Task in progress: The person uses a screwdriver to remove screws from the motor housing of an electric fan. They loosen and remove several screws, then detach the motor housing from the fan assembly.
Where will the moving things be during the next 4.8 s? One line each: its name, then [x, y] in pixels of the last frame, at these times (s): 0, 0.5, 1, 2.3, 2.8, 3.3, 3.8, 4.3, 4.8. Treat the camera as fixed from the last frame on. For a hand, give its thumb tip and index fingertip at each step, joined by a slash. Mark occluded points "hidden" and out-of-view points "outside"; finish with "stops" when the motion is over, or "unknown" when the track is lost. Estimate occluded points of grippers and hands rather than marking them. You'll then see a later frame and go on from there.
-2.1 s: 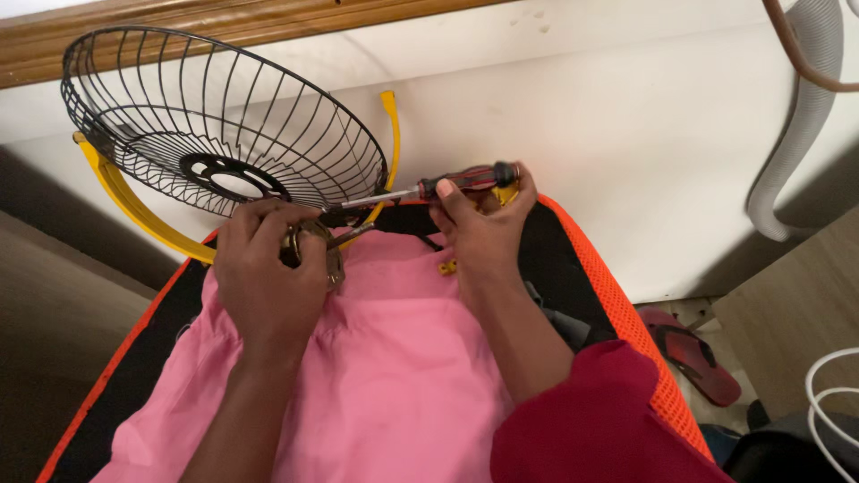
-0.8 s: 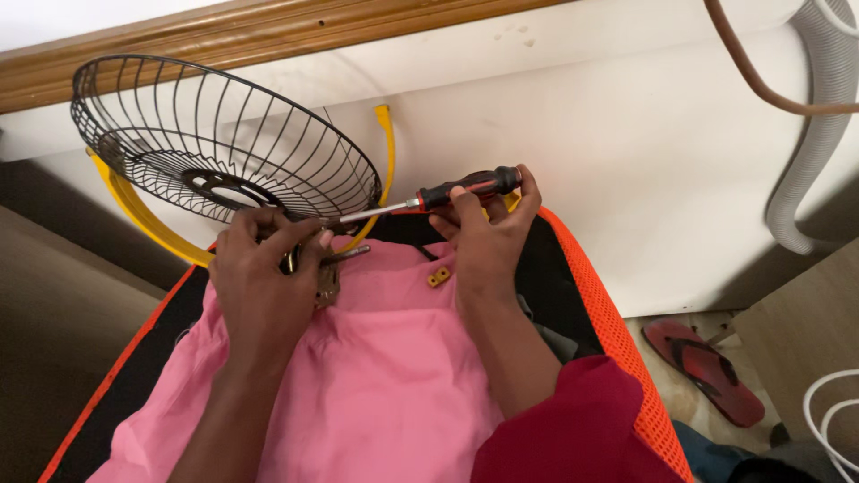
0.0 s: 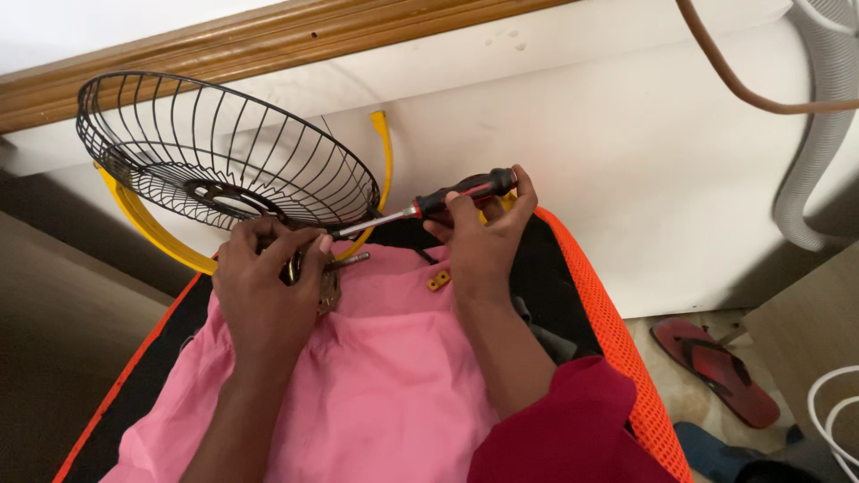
red and black screwdriver: [423, 207] [427, 207] [427, 206] [416, 187] [419, 199] [424, 203] stops
left hand: [326, 242]/[313, 233] [333, 242]/[313, 230] [330, 242]/[314, 232] [325, 248]/[314, 231] [319, 251]/[310, 229] [319, 251]/[308, 232] [314, 252]/[296, 230] [316, 254]/[303, 237] [315, 252]/[308, 237]
right hand: [455, 198]/[513, 170] [458, 199]/[513, 176] [457, 198]/[517, 171] [430, 188]/[510, 137] [439, 194]/[512, 160] [446, 207]/[516, 168] [445, 198]/[513, 168] [454, 195]/[516, 170] [444, 202]/[510, 175]

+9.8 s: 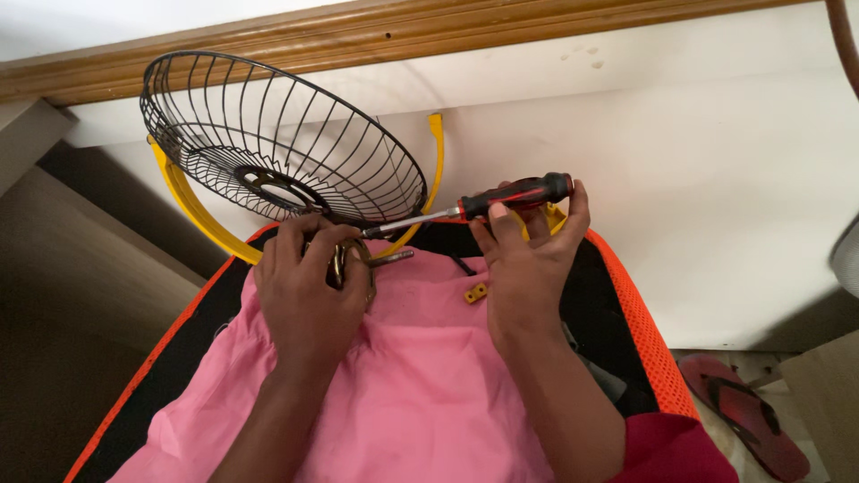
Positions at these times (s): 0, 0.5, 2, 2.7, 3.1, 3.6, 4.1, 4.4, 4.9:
right hand: [498, 210]/[572, 178] [492, 208]/[572, 186] [496, 210]/[569, 188] [488, 213]/[564, 182] [489, 212]/[565, 186] [488, 214]/[559, 194] [489, 218]/[558, 201] [491, 218]/[557, 201] [488, 210]/[566, 180]

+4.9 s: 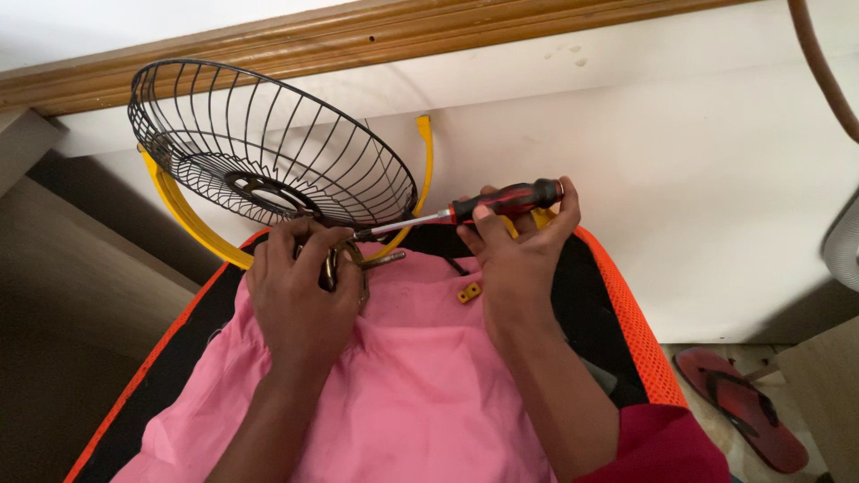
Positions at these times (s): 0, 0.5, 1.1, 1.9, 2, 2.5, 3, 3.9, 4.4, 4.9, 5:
red and black screwdriver: [462, 211] [463, 216] [461, 216] [462, 216] [463, 215] [464, 218] [466, 214] [474, 248] [486, 249] stops

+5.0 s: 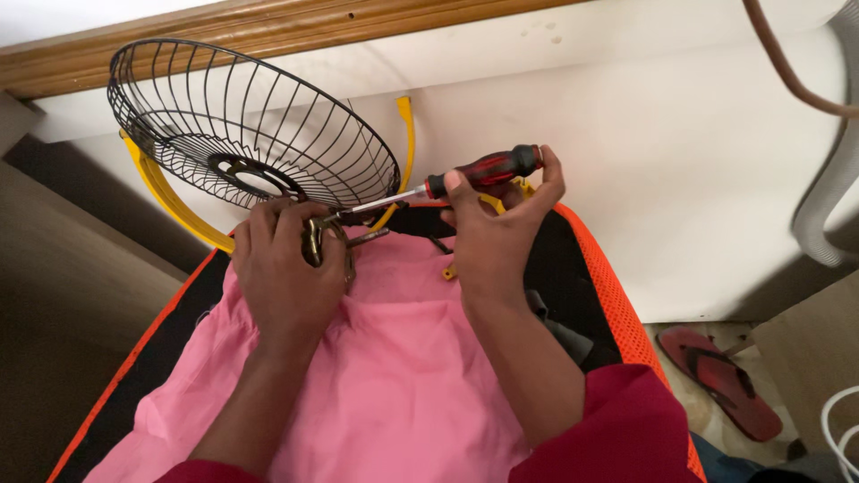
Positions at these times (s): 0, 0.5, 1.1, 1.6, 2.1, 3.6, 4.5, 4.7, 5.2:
red and black screwdriver: [438, 185] [456, 204] [398, 305] [392, 324] stops
left hand: [330, 230]/[320, 213] [337, 230]/[335, 212] [347, 239]/[347, 225] [348, 238]/[340, 221] [349, 245]/[335, 221] [344, 230]/[327, 217] stops
right hand: [453, 182]/[539, 150] [499, 176]/[543, 175] [420, 243]/[424, 227] [417, 224]/[415, 219] [343, 247]/[346, 233] [356, 222]/[359, 223] [359, 224]/[365, 226] [354, 226]/[358, 224] [353, 232]/[361, 223]

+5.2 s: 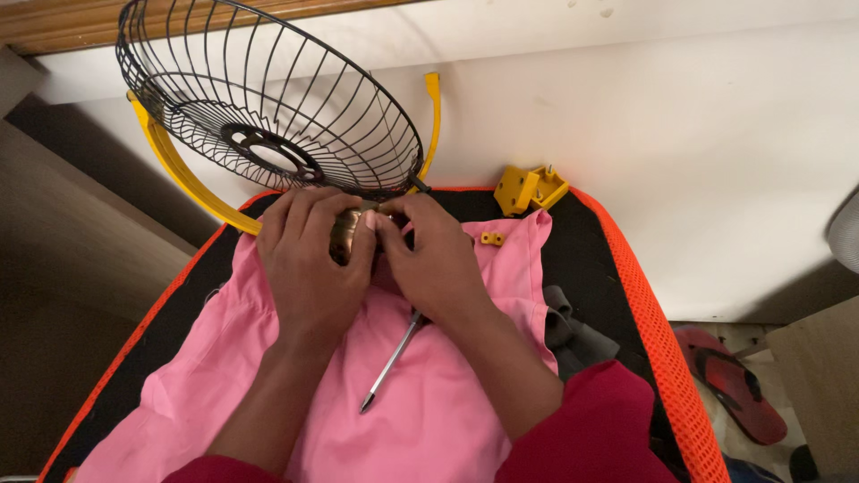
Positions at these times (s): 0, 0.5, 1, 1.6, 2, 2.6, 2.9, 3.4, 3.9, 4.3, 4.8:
right hand: [378, 220]/[385, 210] [383, 217]/[386, 214] [380, 213]/[384, 211] [384, 216]/[391, 225] [384, 215]/[390, 220] [384, 212]/[399, 231] [382, 215]/[385, 214] [385, 214]/[395, 235] [382, 216]/[387, 218] stops

